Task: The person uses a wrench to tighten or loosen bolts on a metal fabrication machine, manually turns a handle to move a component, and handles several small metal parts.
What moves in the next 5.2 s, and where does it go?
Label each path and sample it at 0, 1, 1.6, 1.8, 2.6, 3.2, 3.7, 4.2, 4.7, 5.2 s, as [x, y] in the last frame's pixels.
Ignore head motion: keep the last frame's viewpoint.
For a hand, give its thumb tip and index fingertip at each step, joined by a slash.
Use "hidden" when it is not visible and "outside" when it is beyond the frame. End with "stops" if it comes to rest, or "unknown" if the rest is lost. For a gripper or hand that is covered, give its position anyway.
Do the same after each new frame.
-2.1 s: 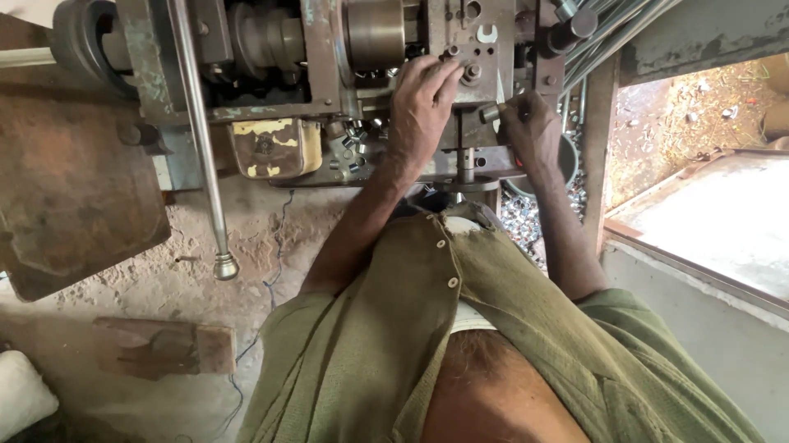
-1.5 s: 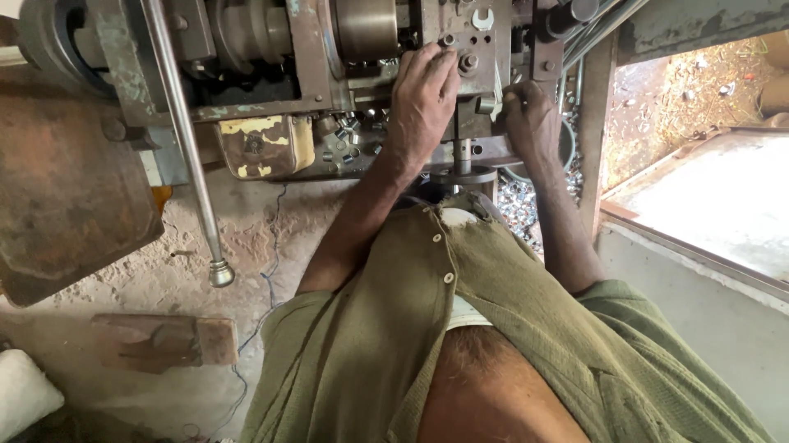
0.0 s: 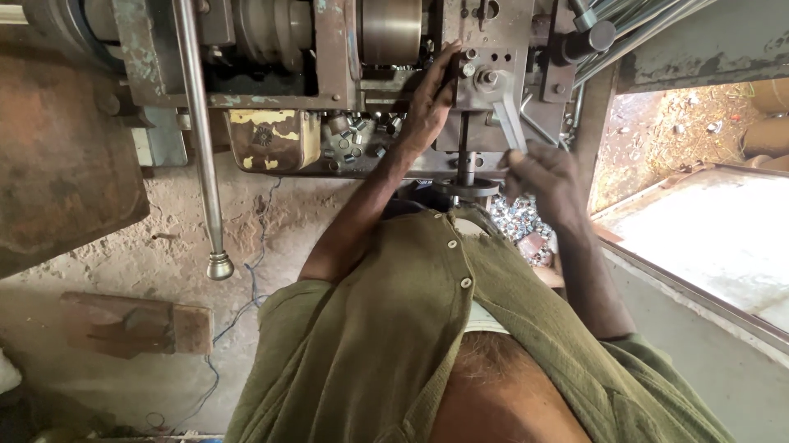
silver open-ended wrench: [509, 123] [492, 112] [482, 119] [475, 119] [470, 117] [527, 139] [518, 121] [630, 182] [541, 169] [511, 178]
left hand: [455, 84]/[455, 44] [453, 80]/[454, 46] [455, 79]/[457, 45] [457, 84]/[458, 46] [407, 108]/[447, 88] [446, 95]/[438, 61] [383, 191]/[384, 179] [364, 226]/[364, 216] [367, 228]/[366, 217] [347, 247]/[338, 232]
right hand: [520, 152]/[508, 168] [508, 137]/[496, 145] [474, 138]/[474, 173] [468, 128]/[464, 163] [411, 123]/[431, 115] [476, 147]/[468, 141] [484, 139]/[494, 124] [590, 176]/[583, 170] [513, 163]/[511, 167] [505, 164]/[498, 167]

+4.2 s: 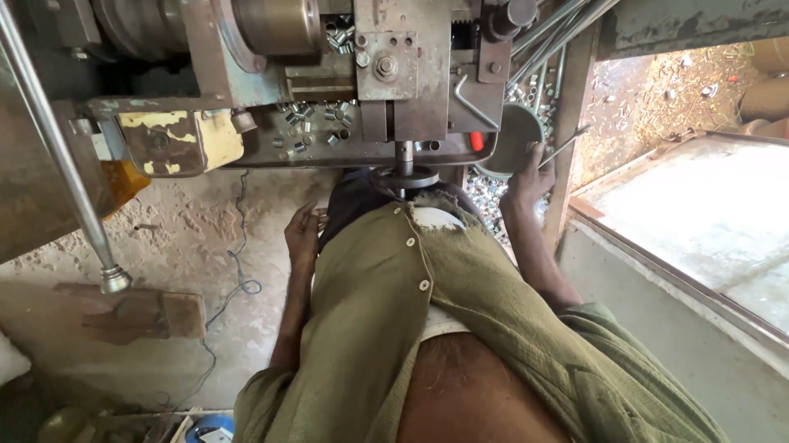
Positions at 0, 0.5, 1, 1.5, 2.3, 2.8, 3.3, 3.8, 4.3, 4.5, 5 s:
silver open-ended wrench: [561, 148] [488, 140] [458, 152] [442, 142] stops
long chrome lever with ball end: [52, 138] [52, 138] [52, 138] [52, 138] [50, 141] [59, 119] [60, 86] [75, 87] [73, 83] [99, 90] [166, 90]
dark steel feed lever with round hub: [520, 10] [520, 10] [520, 10] [520, 10] [520, 10] [520, 10] outside outside outside [640, 14] [590, 70]
lathe slide with square tool post: [386, 66] [386, 66] [386, 66] [386, 66] [386, 66] [386, 66] [386, 66] [404, 53] [402, 26] [410, 26] [427, 17]
left hand: [315, 210]/[316, 200] [315, 212]/[315, 201] [295, 232]/[287, 217] [161, 245]/[136, 241] [85, 201]/[95, 190] [96, 197]/[111, 196] [106, 179]/[99, 173] [114, 179]/[100, 177] [114, 160]/[101, 147] [134, 151]/[116, 137] [207, 146]/[155, 103]
right hand: [539, 145]/[533, 139] [469, 136]/[468, 140] [459, 137]/[454, 140] [511, 137]/[519, 128] [520, 128]/[521, 128] [565, 68]/[586, 62] outside outside outside [701, 37]/[707, 48] [607, 134]/[611, 146]

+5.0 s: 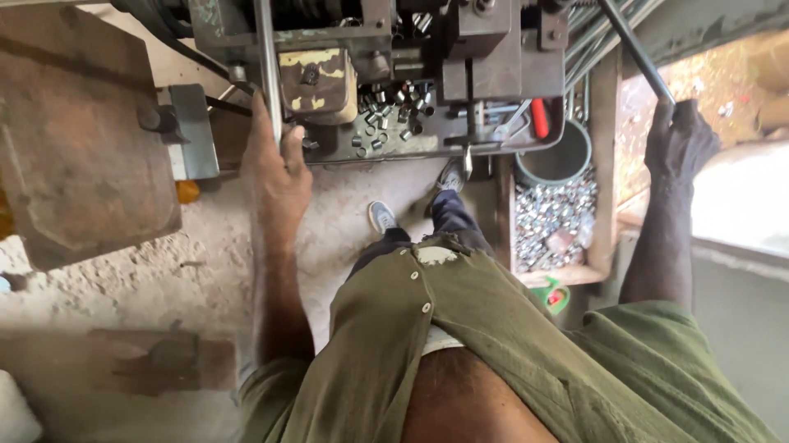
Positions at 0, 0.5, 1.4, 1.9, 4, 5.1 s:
long chrome lever with ball end: [269, 68] [271, 60] [184, 142] [132, 133] [95, 124] [78, 122]
dark steel feed lever with round hub: [639, 54] [630, 84] [585, 124] [585, 141] stops
round metal handwheel: [475, 145] [475, 145] [475, 145] [449, 190] [443, 183] [442, 186]
lathe slide with square tool post: [483, 7] [492, 34] [447, 77] [447, 77] [440, 81] [435, 85]
left hand: [294, 125]/[252, 87] [299, 130]/[263, 91] [109, 278]/[122, 256] [23, 313]/[52, 280] outside outside
right hand: [666, 112]/[671, 124] [637, 118]/[637, 139] [563, 122]/[586, 91] [467, 220]/[465, 207] [431, 201]/[421, 206] [467, 195]/[461, 190]

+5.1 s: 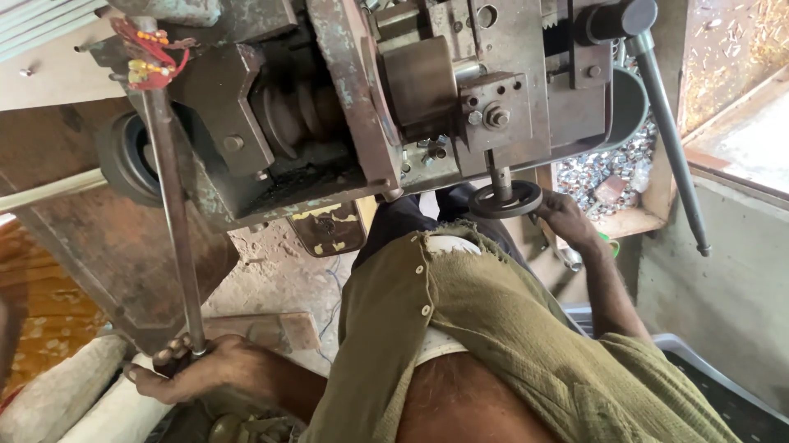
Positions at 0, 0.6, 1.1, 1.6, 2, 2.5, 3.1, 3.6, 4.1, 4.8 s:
left hand: [127, 377]/[135, 360] [131, 374]/[140, 358] [128, 377]/[125, 359] [129, 372]/[129, 355] [133, 369]/[128, 353] [131, 366]/[130, 348] [159, 360]/[139, 365] [159, 357]/[136, 359] [130, 376]/[126, 357] [131, 375]/[129, 359]
right hand: [533, 205]/[524, 197] [486, 225]/[482, 218] [512, 209]/[487, 217] [526, 208]/[493, 215] [535, 204]/[502, 211] [478, 212]/[478, 217] [499, 210]/[498, 199] [474, 219]/[474, 202] [476, 221]/[473, 214] [529, 206]/[494, 224]

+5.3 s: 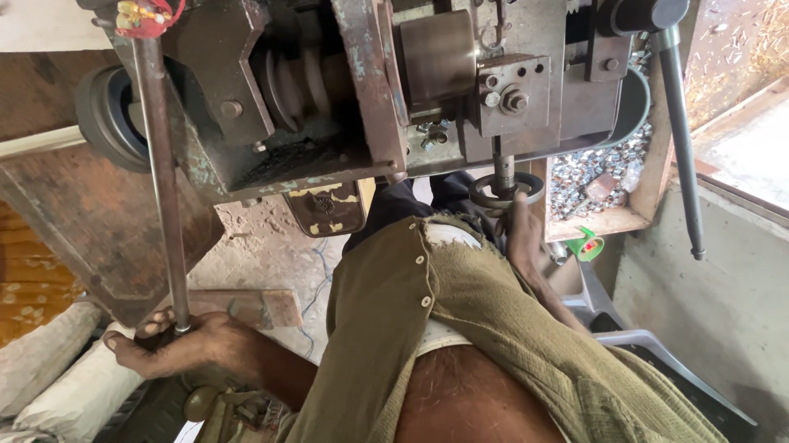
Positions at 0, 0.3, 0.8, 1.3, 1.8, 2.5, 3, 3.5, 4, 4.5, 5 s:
long chrome lever with ball end: [164, 178] [167, 181] [173, 190] [187, 228] [208, 240] [176, 219] [157, 236] [113, 200] [189, 221] [224, 270] [216, 275]
dark steel feed lever with round hub: [683, 148] [683, 148] [683, 148] [683, 148] [683, 148] [638, 87] [660, 80] outside outside outside outside
round metal handwheel: [507, 190] [507, 192] [505, 191] [491, 193] [501, 186] [475, 164] stops
lathe slide with square tool post: [515, 101] [516, 100] [514, 98] [490, 90] [512, 62] [489, 26] [453, 46] [443, 70] [450, 55] [458, 38] [458, 38]
left hand: [112, 349]/[104, 329] [112, 342]/[114, 328] [122, 339]/[131, 328] [160, 337]/[176, 329] [177, 305]/[191, 298] [195, 238]/[182, 219] [172, 259]/[176, 244] [125, 283]/[147, 270] [177, 287]/[191, 277] [192, 275]/[196, 260] [173, 270]/[169, 257]
right hand: [521, 199]/[496, 215] [493, 191]/[494, 194] [520, 202]/[517, 200] [496, 206]/[478, 195] [497, 226]/[509, 220] [619, 157]/[662, 139] [677, 118]/[683, 135] outside unknown

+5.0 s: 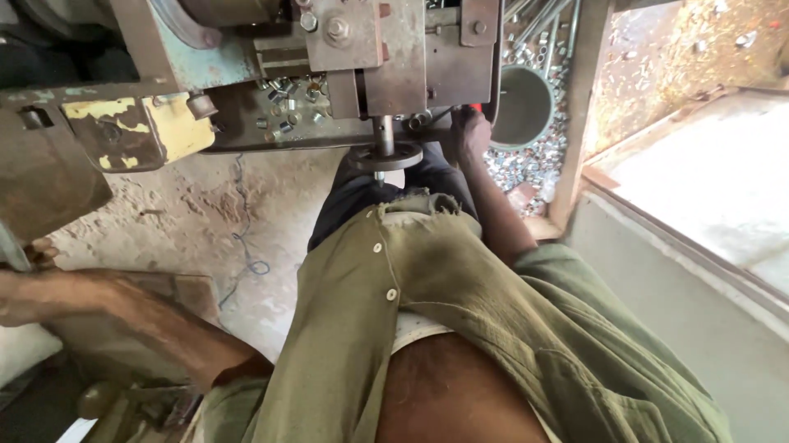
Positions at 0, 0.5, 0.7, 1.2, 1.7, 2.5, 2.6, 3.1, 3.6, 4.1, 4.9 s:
silver open-ended wrench: hidden hidden hidden hidden hidden hidden hidden hidden [461, 123] [305, 109] [326, 98]
long chrome lever with ball end: [10, 246] outside stops
round metal handwheel: [386, 156] [386, 156] [386, 156] [386, 156] [356, 162] [344, 159] [344, 159] [344, 159] [344, 159] [344, 159] hidden
left hand: outside [127, 234]/[144, 231] [230, 191]/[237, 204] [297, 121]/[298, 100] [294, 141]/[296, 134] [283, 219]/[285, 213] [270, 233]/[271, 227] [263, 238]/[264, 222] [270, 178]/[270, 157] [265, 78]/[274, 64] [275, 41]/[283, 25]
right hand: [451, 104]/[467, 111] [440, 104]/[451, 115] [462, 121]/[467, 127] [430, 86]/[450, 52] [408, 74]/[409, 56] [448, 107]/[450, 105] [422, 109]/[422, 111] [415, 102]/[417, 101] [426, 137]/[431, 127] [278, 145]/[275, 120] [290, 131]/[291, 117]

